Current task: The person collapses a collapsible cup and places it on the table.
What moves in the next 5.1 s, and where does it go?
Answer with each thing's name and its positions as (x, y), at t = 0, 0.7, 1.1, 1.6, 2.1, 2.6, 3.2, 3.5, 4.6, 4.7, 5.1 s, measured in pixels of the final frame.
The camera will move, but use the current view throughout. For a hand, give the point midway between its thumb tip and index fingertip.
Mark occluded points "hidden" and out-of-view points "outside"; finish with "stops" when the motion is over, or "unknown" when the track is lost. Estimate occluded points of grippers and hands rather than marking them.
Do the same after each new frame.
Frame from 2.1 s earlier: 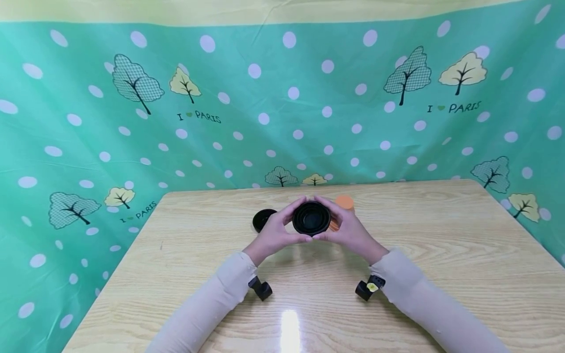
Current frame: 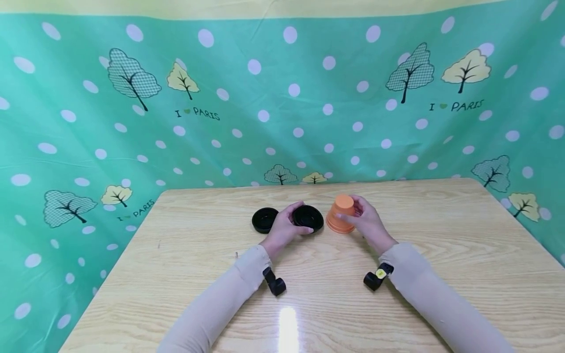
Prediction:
orange collapsible cup: (342, 214) (341, 214) (341, 215) (345, 208) (335, 209) (319, 223) (317, 227) (317, 226) (318, 231) stops
left hand: (305, 216) (305, 218) (304, 218) (301, 211) (301, 203) (302, 208) (305, 213) (304, 212) (306, 215) (308, 217) (309, 220)
right hand: (342, 207) (341, 207) (341, 207) (343, 199) (333, 202) (316, 218) (314, 222) (315, 223) (318, 215) (317, 217) (315, 219)

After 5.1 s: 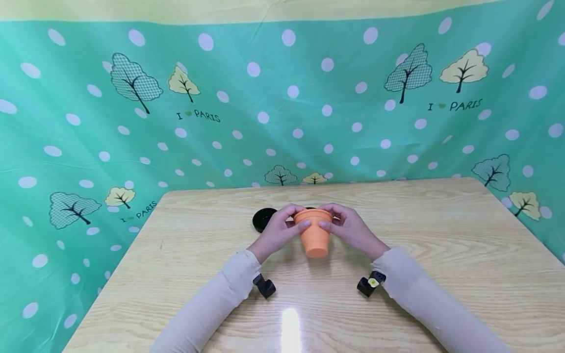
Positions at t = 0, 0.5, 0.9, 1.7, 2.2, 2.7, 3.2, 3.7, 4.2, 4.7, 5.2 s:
orange collapsible cup: (314, 231) (315, 229) (317, 227) (319, 220) (313, 223) (316, 232) (316, 226) (320, 223) (311, 225) (312, 231) (312, 225)
left hand: (308, 219) (309, 220) (307, 210) (309, 211) (305, 210) (312, 217) (305, 208) (308, 210) (306, 211) (309, 216) (304, 209)
right hand: (314, 218) (315, 218) (318, 213) (323, 207) (318, 215) (313, 223) (317, 217) (321, 213) (316, 215) (311, 221) (316, 215)

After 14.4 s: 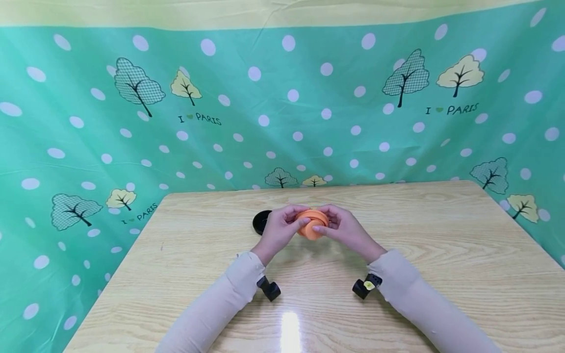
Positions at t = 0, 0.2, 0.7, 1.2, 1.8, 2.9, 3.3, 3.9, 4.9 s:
right hand: (310, 222) (309, 224) (314, 218) (318, 215) (313, 220) (320, 212) (318, 212) (314, 215) (312, 219)

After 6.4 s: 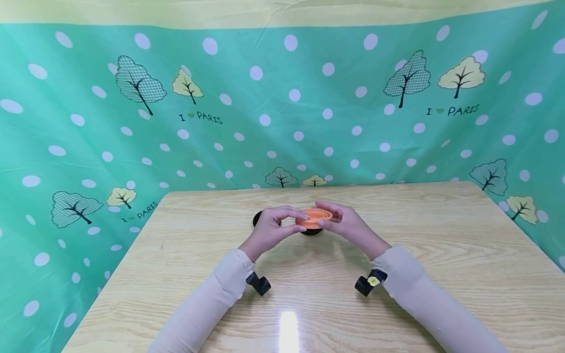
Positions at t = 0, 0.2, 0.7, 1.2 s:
left hand: (304, 225) (304, 224) (304, 212) (307, 216)

